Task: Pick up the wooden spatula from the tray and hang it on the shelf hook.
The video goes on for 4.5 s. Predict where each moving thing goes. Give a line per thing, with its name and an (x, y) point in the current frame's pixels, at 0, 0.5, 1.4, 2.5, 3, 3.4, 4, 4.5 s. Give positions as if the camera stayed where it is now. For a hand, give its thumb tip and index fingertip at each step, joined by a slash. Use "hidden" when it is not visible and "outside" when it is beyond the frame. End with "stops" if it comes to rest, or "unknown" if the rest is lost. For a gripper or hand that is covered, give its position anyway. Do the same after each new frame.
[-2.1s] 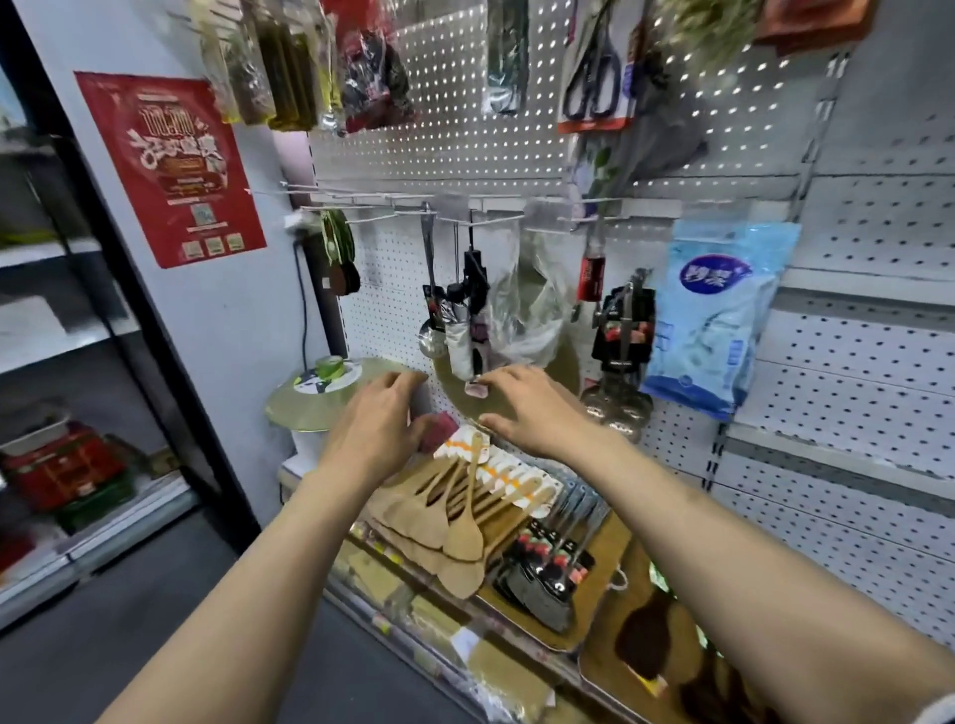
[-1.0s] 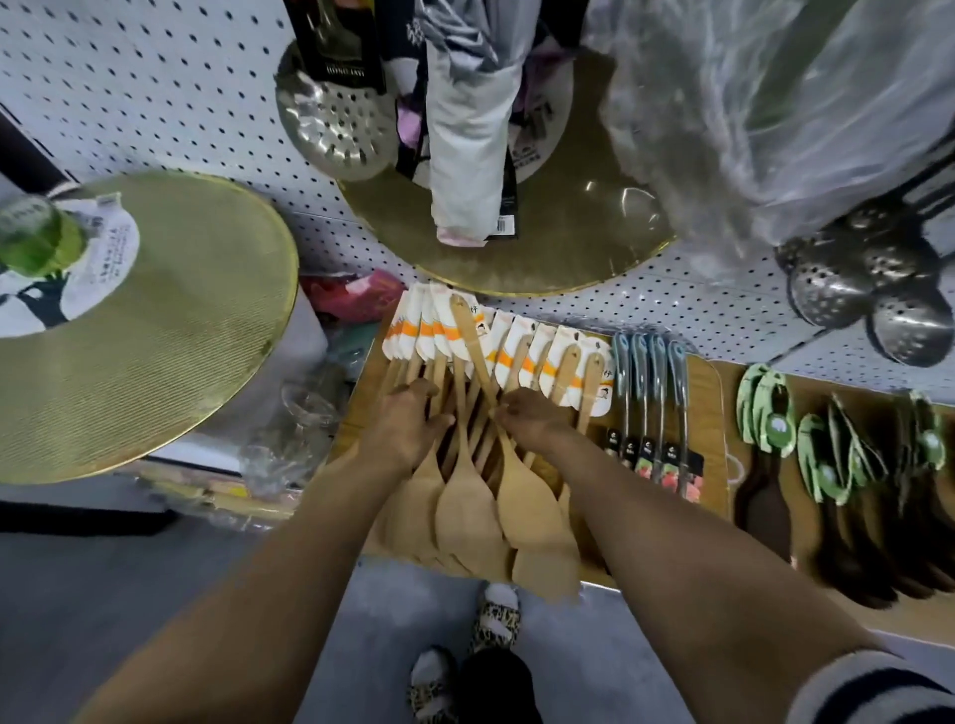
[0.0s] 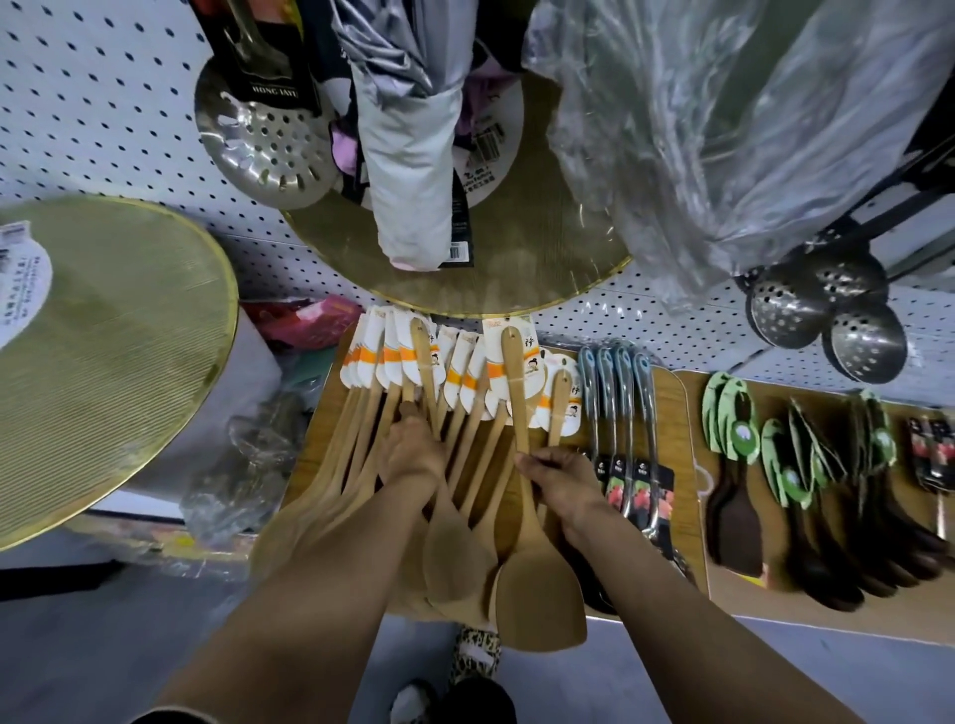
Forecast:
wooden spatula with white card: (527, 490) (569, 533) outside outside outside outside outside outside
wooden spatula with white card: (439, 466) (461, 539) outside outside outside outside outside outside
left hand: (437, 443)/(416, 422) (482, 508)/(475, 504) outside outside outside outside outside outside
right hand: (515, 458)/(516, 461) (560, 513)/(571, 518) outside outside outside outside outside outside

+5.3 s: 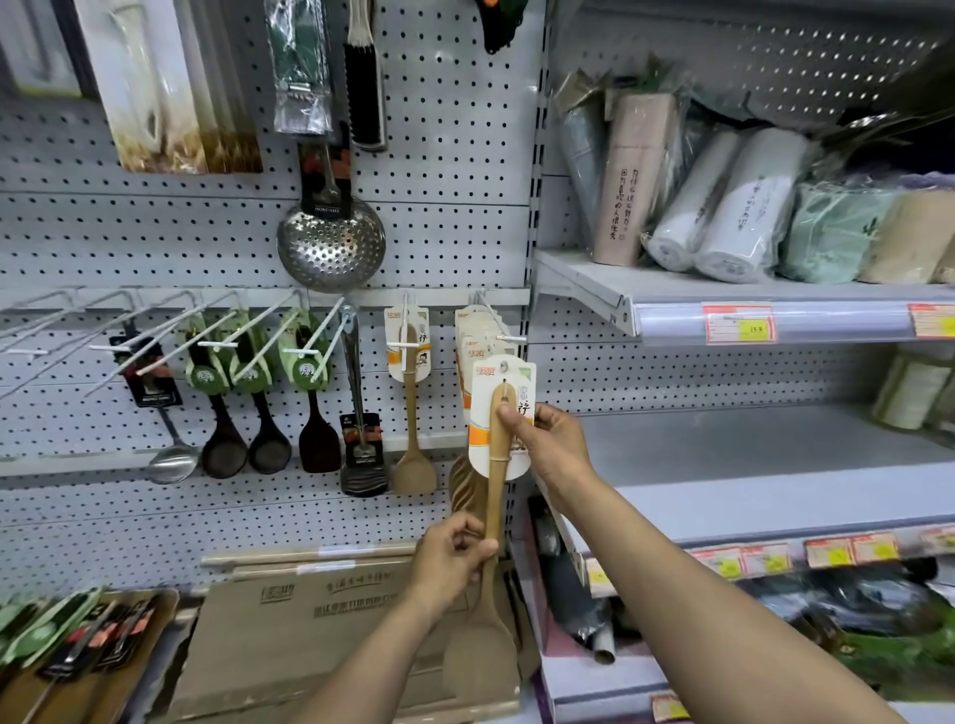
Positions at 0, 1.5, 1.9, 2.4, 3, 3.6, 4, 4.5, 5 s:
wooden spatula with white card: (492, 537) (474, 456) (463, 471) (463, 471) hidden hidden hidden hidden hidden
left hand: (494, 543)/(485, 542) (474, 475)/(464, 449) (378, 465)/(362, 410) outside outside outside outside outside outside
right hand: (499, 409)/(503, 410) (496, 407)/(510, 397) (469, 445)/(477, 396) (4, 644)/(47, 524) outside outside outside outside outside

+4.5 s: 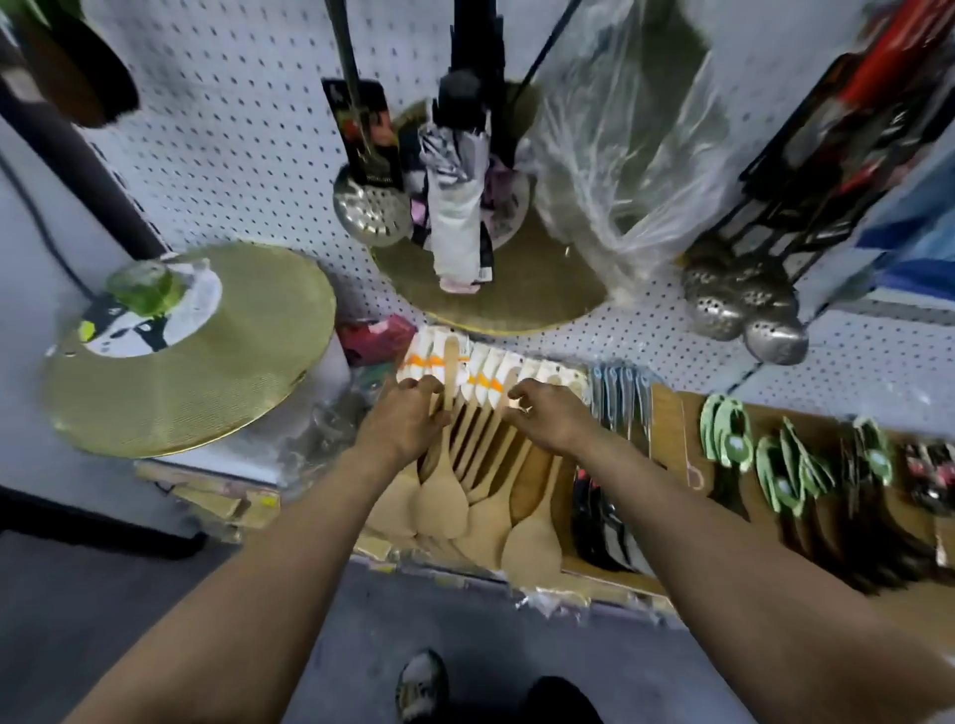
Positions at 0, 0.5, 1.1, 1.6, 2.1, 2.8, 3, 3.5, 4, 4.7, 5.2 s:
wooden spatula with white card: (446, 440) (444, 438) (477, 456) (505, 466) (615, 527) outside outside hidden outside outside outside
wooden spatula with white card: hidden (419, 431) (422, 439) (430, 466) (533, 530) outside outside outside outside outside outside
left hand: (451, 413)/(439, 390) (422, 438)/(411, 432) (433, 431)/(412, 415) (442, 444)/(433, 448) (554, 524)/(539, 523) outside outside outside outside outside outside
right hand: (500, 411)/(511, 399) (441, 421)/(451, 432) (467, 446)/(482, 446) (494, 455)/(509, 454) (609, 515)/(631, 523) outside outside unknown

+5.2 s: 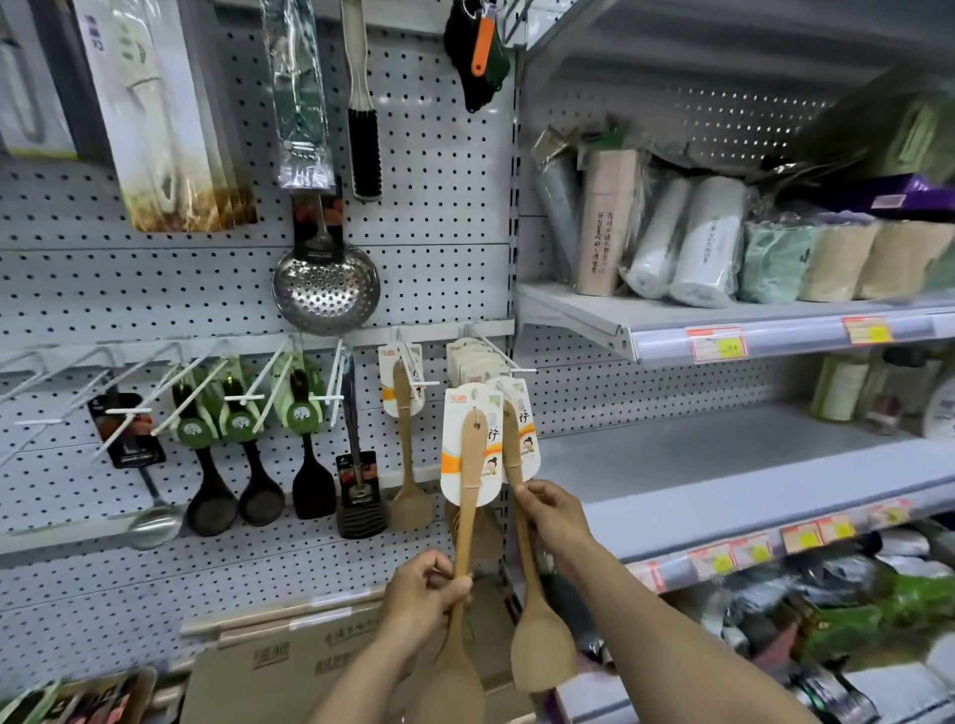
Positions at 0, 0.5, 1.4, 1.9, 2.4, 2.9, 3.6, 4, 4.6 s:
wooden spatula with white card: (525, 540) (510, 500) (494, 492) (494, 492) hidden hidden hidden hidden hidden
wooden spatula with white card: (461, 575) (466, 559) (499, 526) (498, 506) (489, 506) (489, 506) hidden hidden hidden
left hand: (465, 584)/(454, 588) (472, 573)/(459, 576) (507, 546)/(497, 546) (505, 526)/(498, 519) (398, 517)/(387, 458) outside unknown
right hand: (516, 489)/(513, 499) (529, 442)/(516, 459) (510, 433)/(516, 431) (506, 430)/(514, 429) (483, 483)/(486, 434) outside/(34, 607) unknown

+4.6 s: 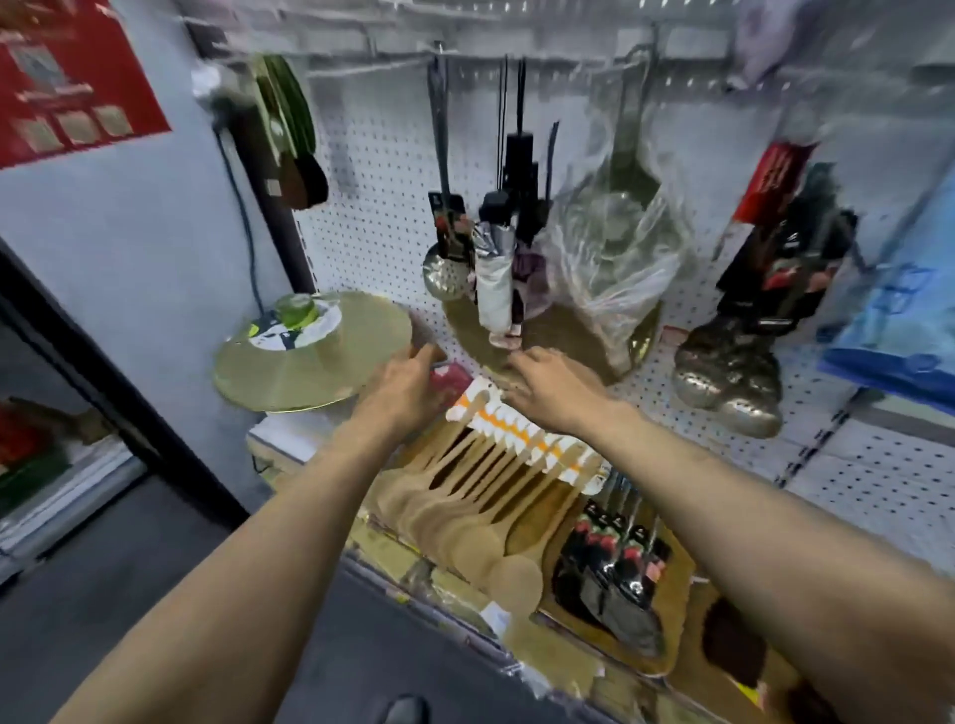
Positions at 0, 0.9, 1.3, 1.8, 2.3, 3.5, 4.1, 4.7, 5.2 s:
wooden spatula with white card: (549, 525) (555, 529) (545, 514) (569, 529) (578, 545) hidden hidden hidden hidden
wooden spatula with white card: (512, 515) (512, 515) (515, 509) (521, 520) (532, 525) outside hidden hidden hidden
left hand: (452, 386)/(440, 354) (497, 482)/(496, 472) (519, 494)/(517, 486) (528, 508)/(523, 496) (538, 517)/(533, 514) outside unknown
right hand: (500, 391)/(508, 363) (559, 514)/(569, 516) (547, 487)/(554, 490) (567, 508)/(574, 515) (578, 530)/(587, 533) unknown

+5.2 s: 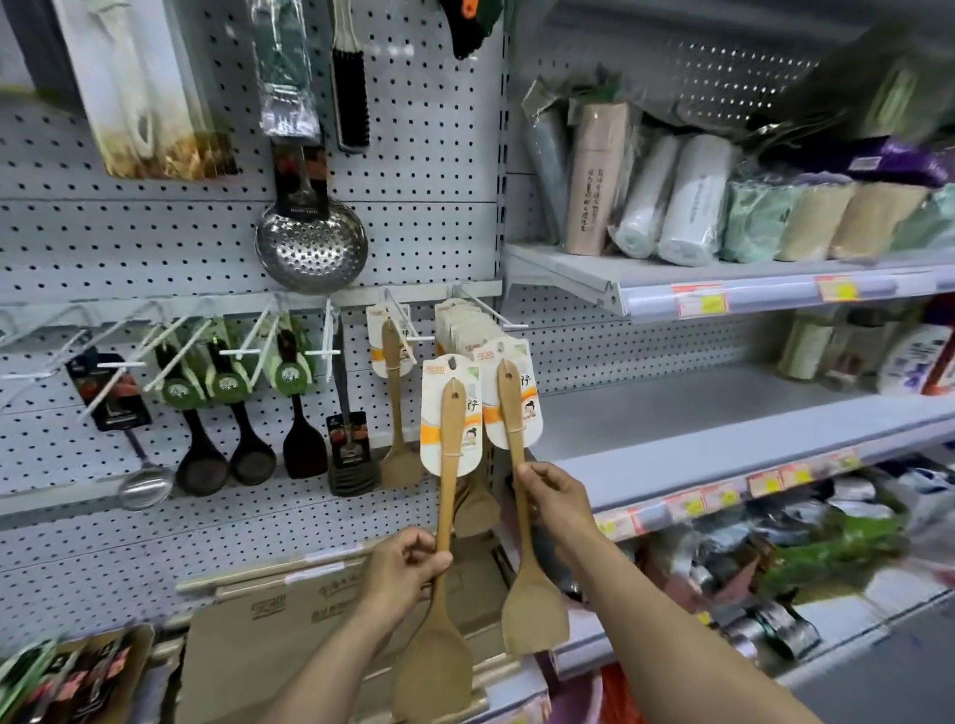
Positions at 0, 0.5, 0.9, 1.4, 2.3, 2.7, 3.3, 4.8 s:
wooden spatula with white card: (522, 508) (510, 499) (503, 486) (484, 457) (484, 457) hidden hidden hidden
wooden spatula with white card: (443, 549) (440, 534) (442, 535) (489, 514) (494, 474) (487, 465) (487, 465) hidden
left hand: (448, 560)/(441, 559) (444, 549)/(438, 549) (447, 548)/(441, 548) (494, 535)/(485, 531) (496, 495)/(489, 494) (473, 493)/(455, 462) (92, 639)/(48, 548) outside
right hand: (521, 468)/(513, 474) (509, 473)/(502, 475) (504, 454)/(497, 458) (504, 412)/(504, 418) (498, 406)/(498, 405) (501, 438)/(519, 430) (237, 551)/(249, 462) outside

